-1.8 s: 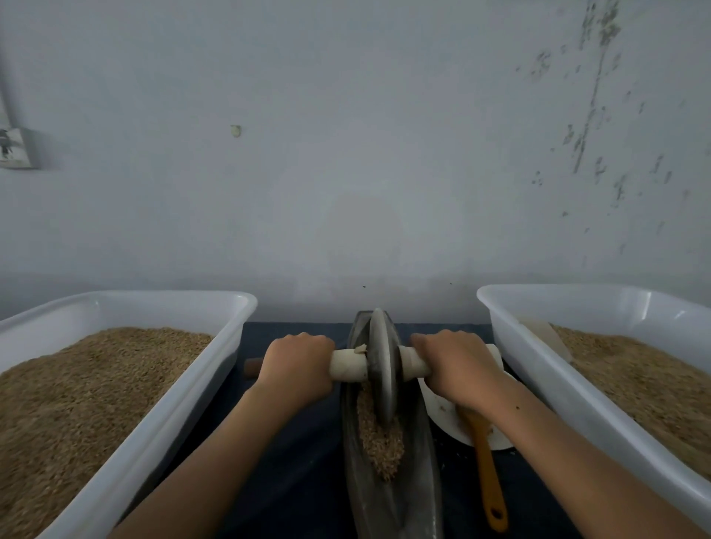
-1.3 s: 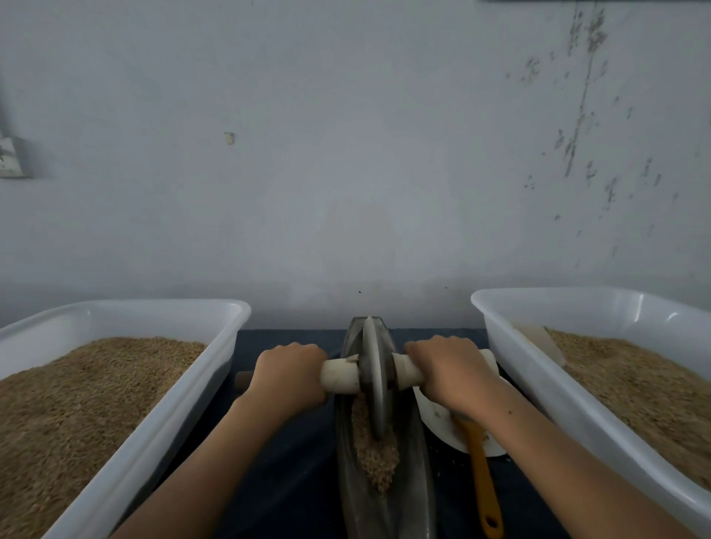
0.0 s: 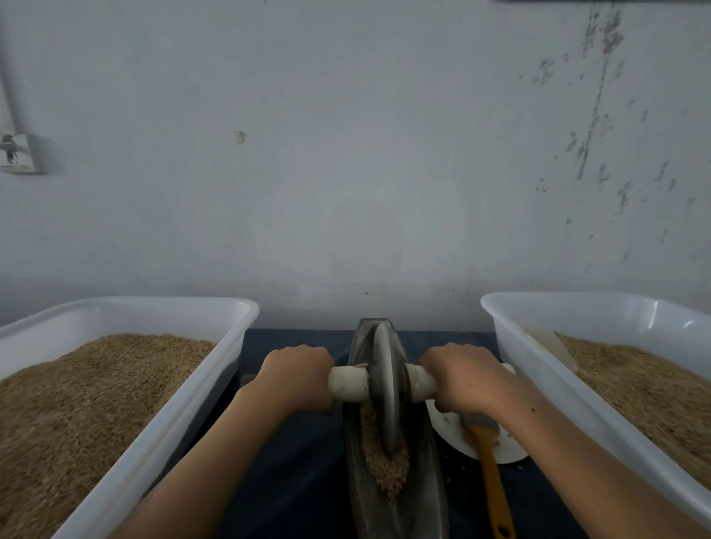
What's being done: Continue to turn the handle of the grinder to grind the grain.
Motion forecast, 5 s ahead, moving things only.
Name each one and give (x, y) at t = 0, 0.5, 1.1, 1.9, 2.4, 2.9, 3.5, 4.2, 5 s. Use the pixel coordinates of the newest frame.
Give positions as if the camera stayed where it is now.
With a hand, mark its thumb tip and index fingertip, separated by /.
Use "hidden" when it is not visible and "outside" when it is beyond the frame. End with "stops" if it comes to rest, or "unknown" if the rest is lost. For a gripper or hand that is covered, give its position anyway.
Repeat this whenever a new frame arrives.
left hand: (328, 399)/(325, 374) (325, 407)/(323, 381) (328, 387)/(324, 366) (326, 406)/(322, 376) (330, 373)/(329, 357) (330, 382)/(325, 365) (329, 397)/(322, 373) (327, 403)/(322, 379) (330, 384)/(326, 366)
right hand: (438, 390)/(430, 382) (439, 391)/(428, 379) (434, 378)/(423, 369) (440, 396)/(427, 383) (431, 367)/(418, 360) (435, 375)/(423, 368) (438, 394)/(428, 383) (438, 393)/(428, 383) (433, 377)/(422, 370)

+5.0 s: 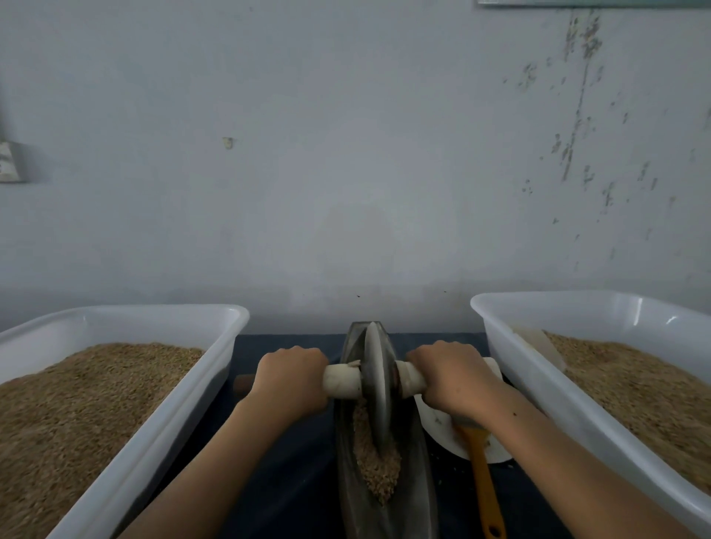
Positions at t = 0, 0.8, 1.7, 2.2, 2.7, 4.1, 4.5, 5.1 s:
left hand: (321, 389)/(317, 370) (328, 374)/(323, 361) (321, 405)/(319, 379) (327, 374)/(324, 362) (324, 396)/(320, 374) (320, 406)/(316, 379) (321, 391)/(318, 370) (324, 380)/(320, 365)
right hand: (424, 378)/(412, 371) (418, 371)/(407, 364) (429, 393)/(419, 383) (421, 371)/(410, 363) (428, 398)/(420, 387) (430, 407)/(423, 394) (424, 382)/(413, 373) (422, 374)/(407, 368)

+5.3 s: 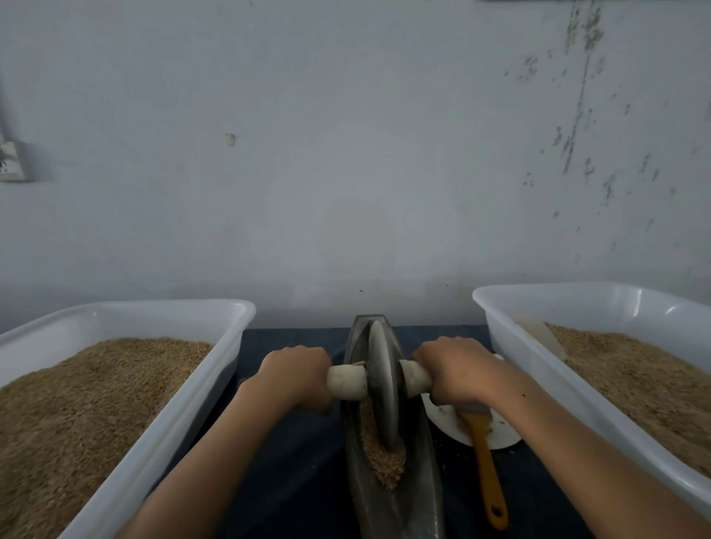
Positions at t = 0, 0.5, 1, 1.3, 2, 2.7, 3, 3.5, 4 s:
left hand: (327, 403)/(323, 374) (329, 373)/(325, 357) (326, 378)/(324, 357) (327, 396)/(324, 369) (325, 403)/(322, 375) (325, 405)/(321, 377) (328, 374)/(324, 359) (326, 404)/(322, 375) (325, 404)/(322, 375)
right hand: (433, 386)/(427, 380) (421, 363)/(411, 358) (426, 368)/(415, 365) (430, 384)/(421, 378) (433, 389)/(421, 378) (431, 391)/(421, 378) (423, 368)/(414, 364) (436, 396)/(427, 384) (432, 384)/(422, 375)

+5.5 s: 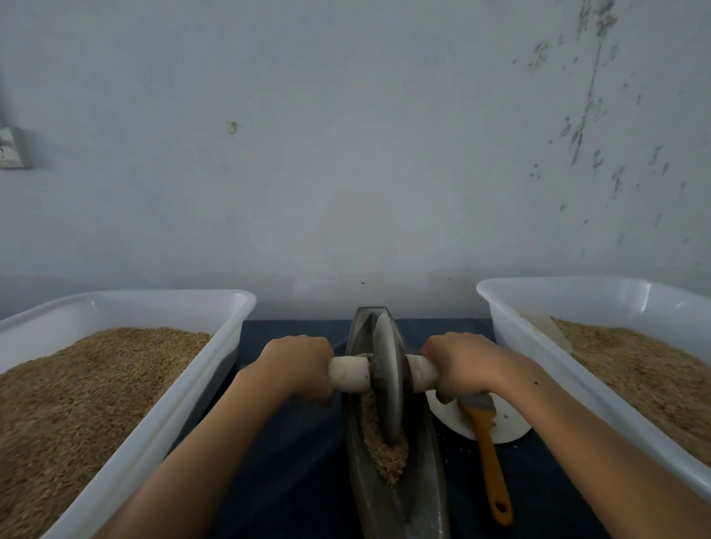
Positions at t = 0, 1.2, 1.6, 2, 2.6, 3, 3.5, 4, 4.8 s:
metal grinding wheel with wooden handle: (388, 374) (385, 375) (385, 361) (389, 375) (385, 366) (385, 366) (388, 377) (384, 360) (382, 358)
left hand: (326, 394)/(323, 368) (325, 399)/(321, 374) (329, 367)/(324, 350) (329, 396)/(324, 367) (328, 380)/(323, 355) (329, 375)/(323, 354) (327, 399)/(323, 374) (328, 362)/(325, 348) (328, 361)/(326, 346)
right hand: (439, 392)/(434, 379) (436, 384)/(431, 374) (430, 356)/(419, 352) (440, 390)/(431, 378) (433, 365)/(421, 356) (430, 363)/(420, 357) (440, 392)/(428, 377) (425, 355)/(415, 347) (427, 352)/(416, 346)

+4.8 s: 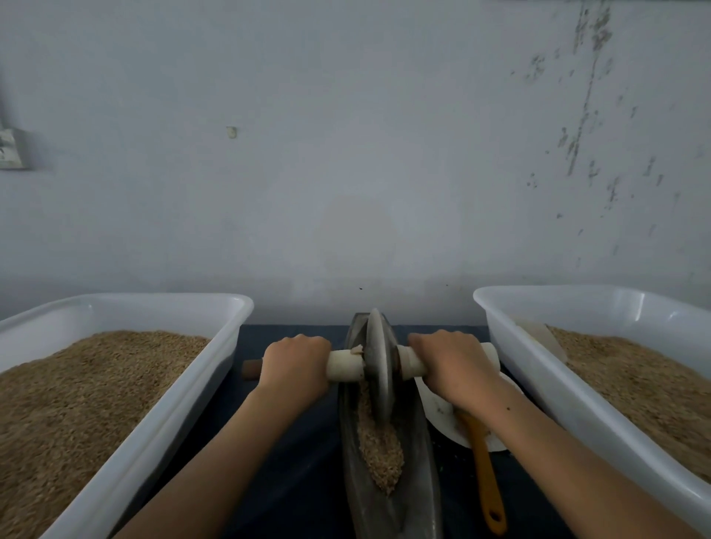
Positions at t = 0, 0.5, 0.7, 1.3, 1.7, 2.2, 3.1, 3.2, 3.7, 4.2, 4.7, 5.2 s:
metal grinding wheel with wooden handle: (379, 365) (381, 372) (382, 364) (382, 367) (382, 376) (383, 361) (381, 366) (380, 375) (381, 361) (382, 380) (380, 376) (380, 361)
left hand: (325, 367)/(323, 352) (322, 385)/(318, 364) (329, 363)/(327, 346) (325, 370)/(323, 352) (324, 392)/(321, 367) (332, 356)/(329, 344) (326, 369)/(323, 351) (322, 391)/(320, 365) (328, 358)/(326, 346) (321, 400)/(317, 372) (320, 391)/(318, 366) (329, 359)/(327, 346)
right hand: (423, 359)/(413, 353) (425, 367)/(412, 360) (416, 356)/(411, 348) (422, 363)/(410, 355) (431, 381)/(419, 370) (420, 357)/(413, 350) (422, 360)/(413, 351) (428, 374)/(416, 365) (418, 354)/(410, 345) (429, 382)/(418, 373) (429, 378)/(417, 367) (417, 356)/(410, 342)

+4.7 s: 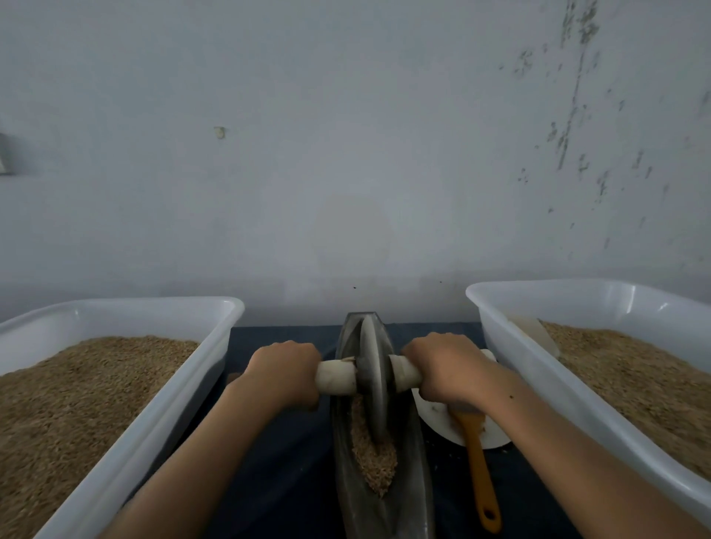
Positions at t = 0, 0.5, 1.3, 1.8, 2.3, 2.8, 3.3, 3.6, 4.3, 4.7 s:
metal grinding wheel with wooden handle: (373, 376) (373, 361) (373, 361) (376, 378) (374, 379) (372, 362) (375, 381) (373, 362) (373, 362) (375, 384)
left hand: (313, 393)/(311, 367) (321, 360)/(319, 347) (321, 358)/(318, 347) (316, 393)/(311, 369) (315, 401)/(311, 374) (324, 360)/(320, 347) (317, 405)/(313, 373) (326, 360)/(322, 346) (323, 364)/(321, 347) (312, 409)/(310, 383)
right hand: (422, 376)/(410, 366) (410, 355)/(403, 341) (407, 352)/(401, 342) (421, 387)/(410, 374) (422, 378)/(408, 366) (408, 354)/(400, 340) (422, 387)/(413, 376) (406, 351)/(399, 339) (410, 352)/(400, 339) (423, 389)/(409, 376)

